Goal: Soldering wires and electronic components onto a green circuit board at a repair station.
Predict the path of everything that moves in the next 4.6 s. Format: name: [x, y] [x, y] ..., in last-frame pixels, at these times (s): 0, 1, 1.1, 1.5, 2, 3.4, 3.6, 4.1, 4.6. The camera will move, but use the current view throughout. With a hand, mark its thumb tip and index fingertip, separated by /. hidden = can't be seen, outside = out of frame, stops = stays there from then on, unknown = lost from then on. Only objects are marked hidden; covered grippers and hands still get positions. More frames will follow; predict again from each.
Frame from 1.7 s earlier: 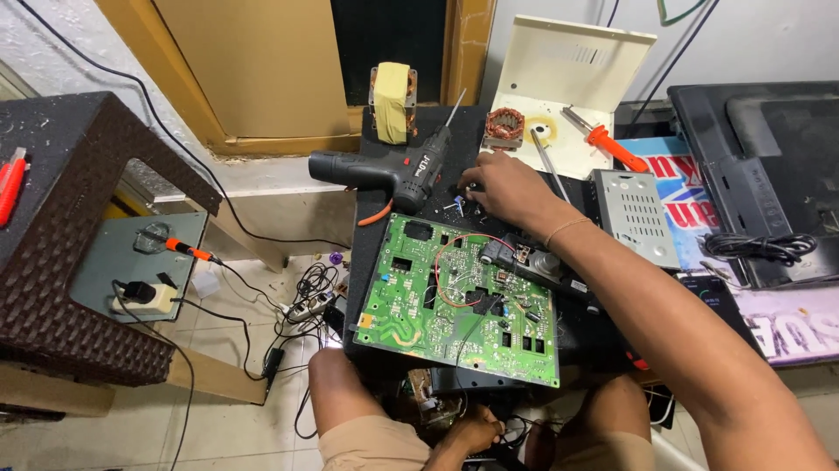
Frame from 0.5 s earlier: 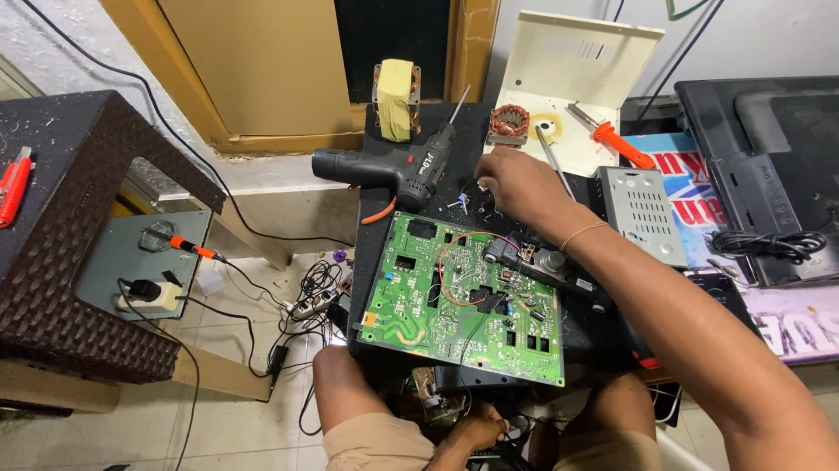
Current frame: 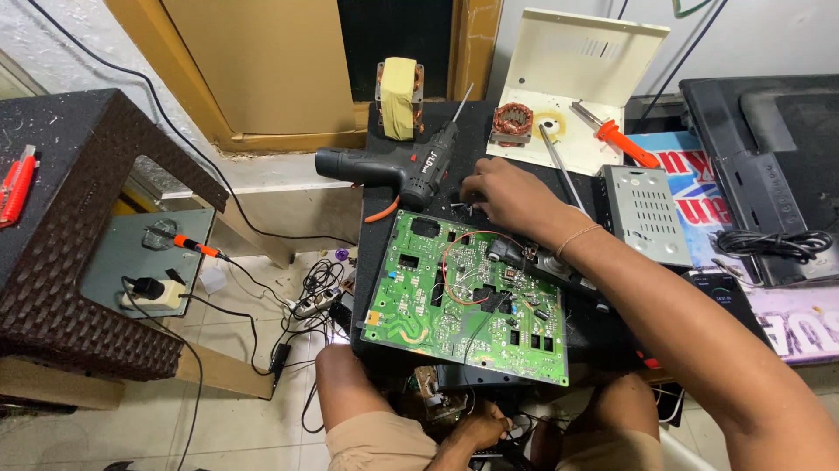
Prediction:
orange-handled soldering iron: [613, 133] [613, 133] [613, 133] [613, 133] [615, 135] outside outside outside [793, 361]
right hand: [479, 208]/[465, 196] [478, 192]/[477, 186] [473, 195]/[477, 189] [479, 193]/[480, 185] [640, 137]/[648, 132] outside outside outside outside/[804, 397]

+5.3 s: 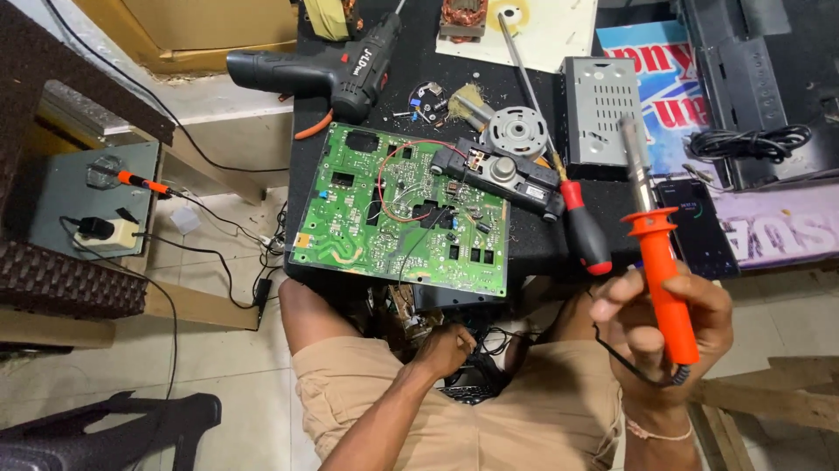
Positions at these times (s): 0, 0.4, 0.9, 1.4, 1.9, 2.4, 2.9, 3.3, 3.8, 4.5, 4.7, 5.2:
orange-handled soldering iron: [653, 238] [683, 229] [644, 262] [730, 240] [665, 303] [614, 312] [598, 316] [595, 305] [591, 307] [585, 300] stops
thin black wire: [404, 259] [404, 259] [404, 259] [361, 247] stops
left hand: [468, 346]/[474, 346] [480, 368]/[486, 356] [471, 352]/[476, 352] [399, 309]/[404, 300] [396, 310]/[402, 307] [435, 300]/[439, 282] [472, 254]/[479, 243] [473, 246]/[481, 233] [475, 240]/[478, 233] [472, 240]/[478, 236] [471, 242]/[478, 237] [480, 242]/[484, 239]
right hand: [643, 329]/[669, 285] [688, 356]/[713, 285] [704, 379]/[676, 285] [777, 370]/[761, 260] [676, 374]/[688, 335] [649, 368]/[627, 332] [642, 359]/[612, 331] [639, 348]/[608, 321] [639, 349]/[602, 316] [634, 341]/[595, 309] stops

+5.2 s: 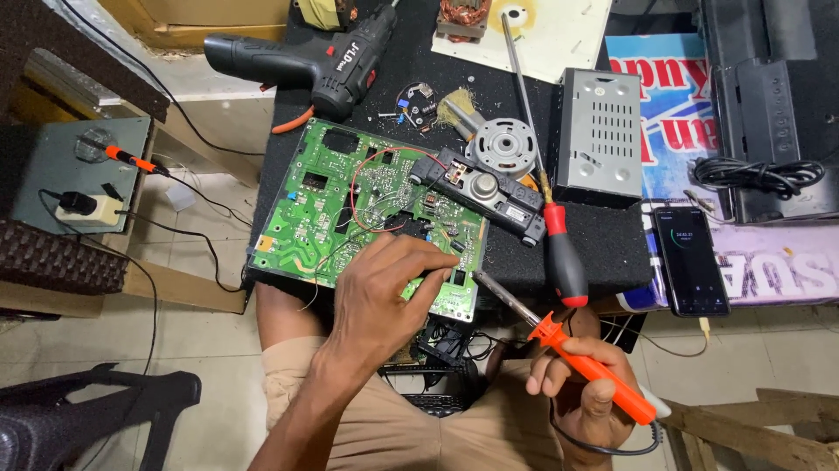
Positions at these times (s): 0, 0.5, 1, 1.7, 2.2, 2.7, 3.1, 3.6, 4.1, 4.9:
orange-handled soldering iron: [554, 338] [558, 333] [557, 336] [561, 336] [558, 350] [555, 344] [550, 335] [551, 334] [547, 335] [538, 342]
right hand: [602, 383]/[569, 345] [606, 374]/[572, 342] [590, 367]/[572, 347] [580, 381]/[573, 354] [588, 397]/[570, 366] [588, 388]/[568, 359] [587, 375]/[564, 350] [585, 369]/[566, 350] [578, 369]/[562, 354] [565, 377]/[552, 364]

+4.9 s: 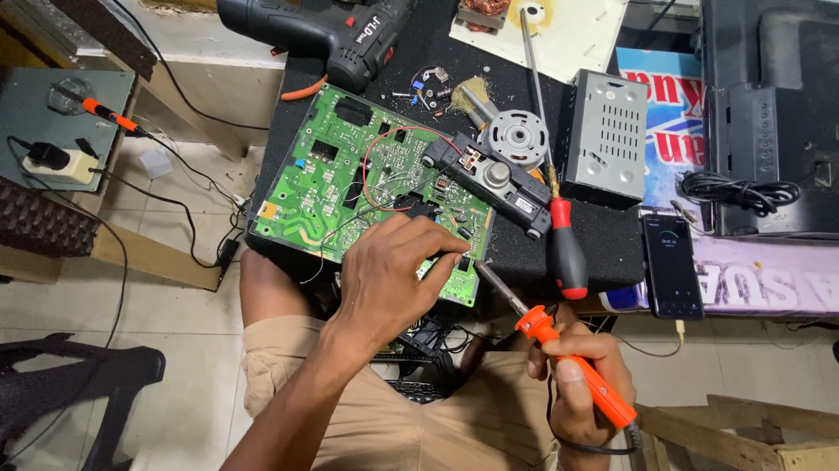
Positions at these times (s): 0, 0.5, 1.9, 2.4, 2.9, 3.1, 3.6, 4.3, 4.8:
right hand: [567, 363]/[552, 351] [561, 368]/[548, 354] [563, 368]/[551, 352] [560, 366]/[548, 350] [562, 375]/[550, 355] [562, 377]/[552, 358] [556, 380]/[543, 359] [566, 385]/[554, 362] [555, 375]/[544, 357]

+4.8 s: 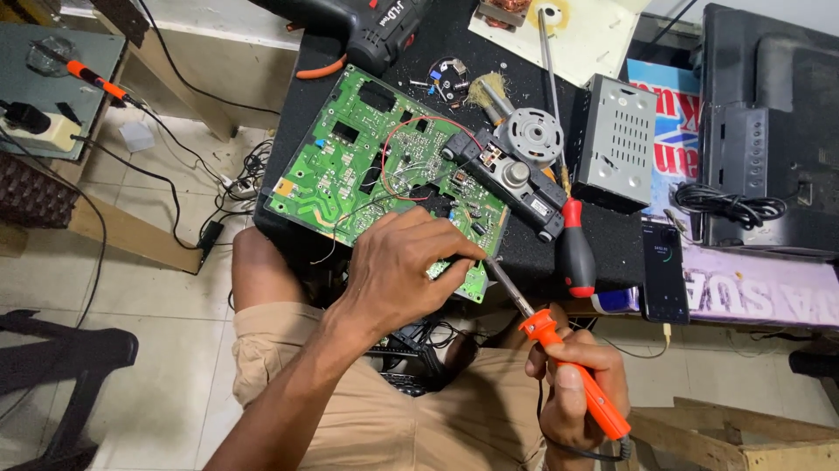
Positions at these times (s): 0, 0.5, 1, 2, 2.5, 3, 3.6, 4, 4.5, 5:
orange-handled soldering iron: [545, 332] [544, 330] [545, 329] [567, 332] [551, 330] [558, 332] [553, 328] [556, 329] stops
right hand: [567, 370]/[555, 353] [567, 366]/[553, 351] [571, 360]/[559, 352] [598, 361]/[582, 351] [579, 361]/[565, 353] [589, 364]/[573, 351] stops

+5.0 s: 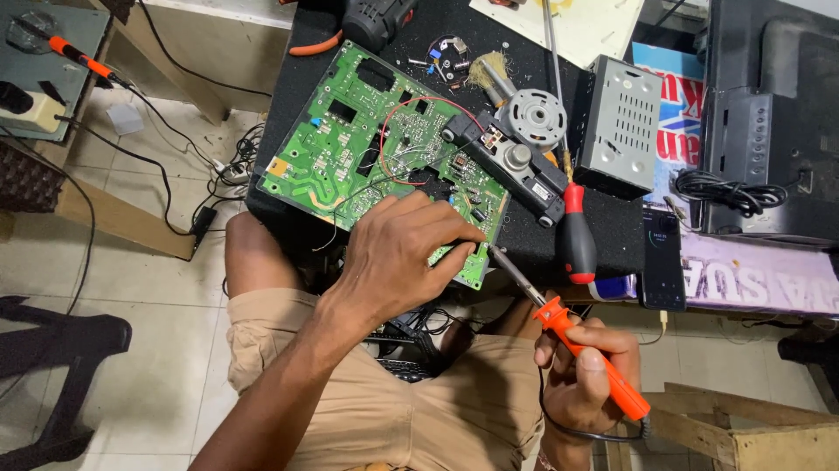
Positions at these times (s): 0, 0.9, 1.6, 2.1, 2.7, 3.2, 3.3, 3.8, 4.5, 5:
orange-handled soldering iron: [557, 319] [568, 327] [569, 331] [571, 330] [570, 330] [559, 319] [560, 319] [556, 318] [567, 326] [561, 326]
right hand: [588, 352]/[571, 340] [597, 365]/[581, 351] [600, 368]/[584, 355] [600, 367]/[584, 355] [600, 366]/[585, 354] [589, 354]/[572, 341] [589, 354]/[573, 343] [586, 352]/[569, 340] [596, 363]/[580, 349] [591, 361]/[574, 346]

